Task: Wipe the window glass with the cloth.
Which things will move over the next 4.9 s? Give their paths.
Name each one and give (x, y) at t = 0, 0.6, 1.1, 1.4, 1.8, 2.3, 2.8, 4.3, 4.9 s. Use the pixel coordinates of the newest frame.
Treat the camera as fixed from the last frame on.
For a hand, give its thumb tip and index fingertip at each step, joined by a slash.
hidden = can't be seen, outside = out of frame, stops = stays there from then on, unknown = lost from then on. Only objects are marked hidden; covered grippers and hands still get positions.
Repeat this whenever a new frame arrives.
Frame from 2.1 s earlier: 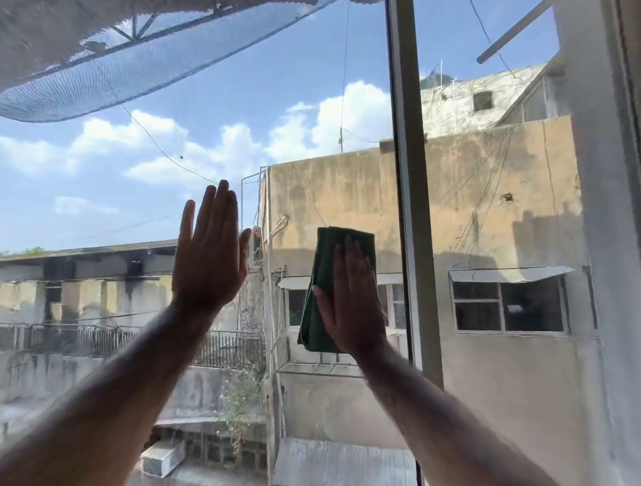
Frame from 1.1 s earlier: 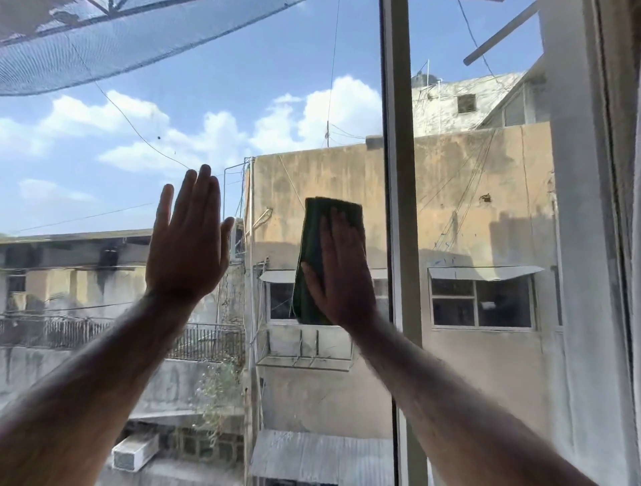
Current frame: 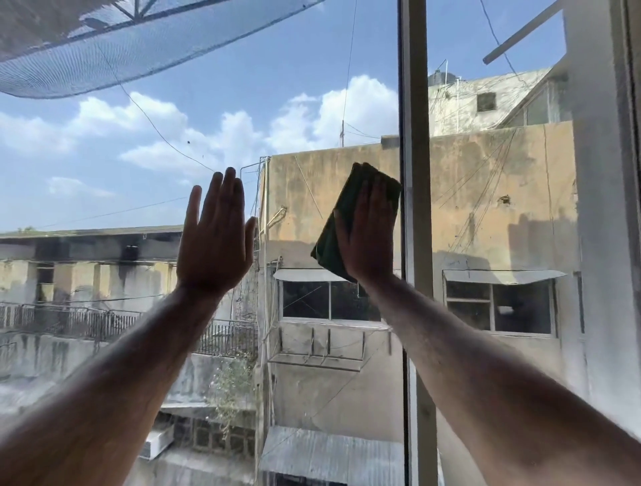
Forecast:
green cloth: (357, 223) (366, 258) (339, 267) (341, 267) (341, 269) (379, 252) (463, 227) (494, 265) (485, 250)
left hand: (249, 213)/(231, 176) (249, 215)/(230, 177) (248, 215)/(231, 178) (288, 217)/(281, 182) (334, 230)/(322, 215) (388, 193)/(380, 186) (462, 187)/(461, 168) (385, 211)/(370, 176) (387, 212)/(371, 176)
right hand: (340, 211)/(369, 184) (350, 243)/(386, 218) (318, 270)/(336, 228) (343, 257)/(340, 226) (341, 257)/(377, 248) (384, 256)/(393, 245) (482, 244)/(486, 240) (484, 258)/(498, 235) (473, 241)/(491, 218)

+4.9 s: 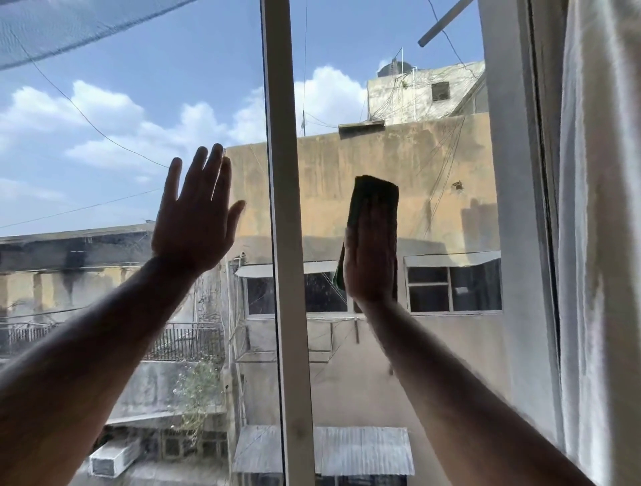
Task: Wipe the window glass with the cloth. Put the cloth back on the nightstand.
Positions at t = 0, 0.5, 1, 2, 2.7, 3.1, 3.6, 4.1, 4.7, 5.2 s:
green cloth: (369, 236) (356, 241) (355, 259) (348, 213) (342, 257) (349, 254) (427, 328) outside outside outside
left hand: (241, 196)/(219, 153) (241, 197)/(221, 153) (238, 196)/(217, 153) (239, 199)/(218, 155) (334, 202)/(334, 178) (335, 206)/(334, 193) (402, 283)/(401, 283) outside outside outside
right hand: (355, 227)/(373, 199) (338, 240)/(344, 207) (337, 259)/(344, 225) (327, 211)/(342, 179) (345, 242)/(361, 208) (351, 257)/(373, 254) (447, 343)/(437, 331) outside outside outside

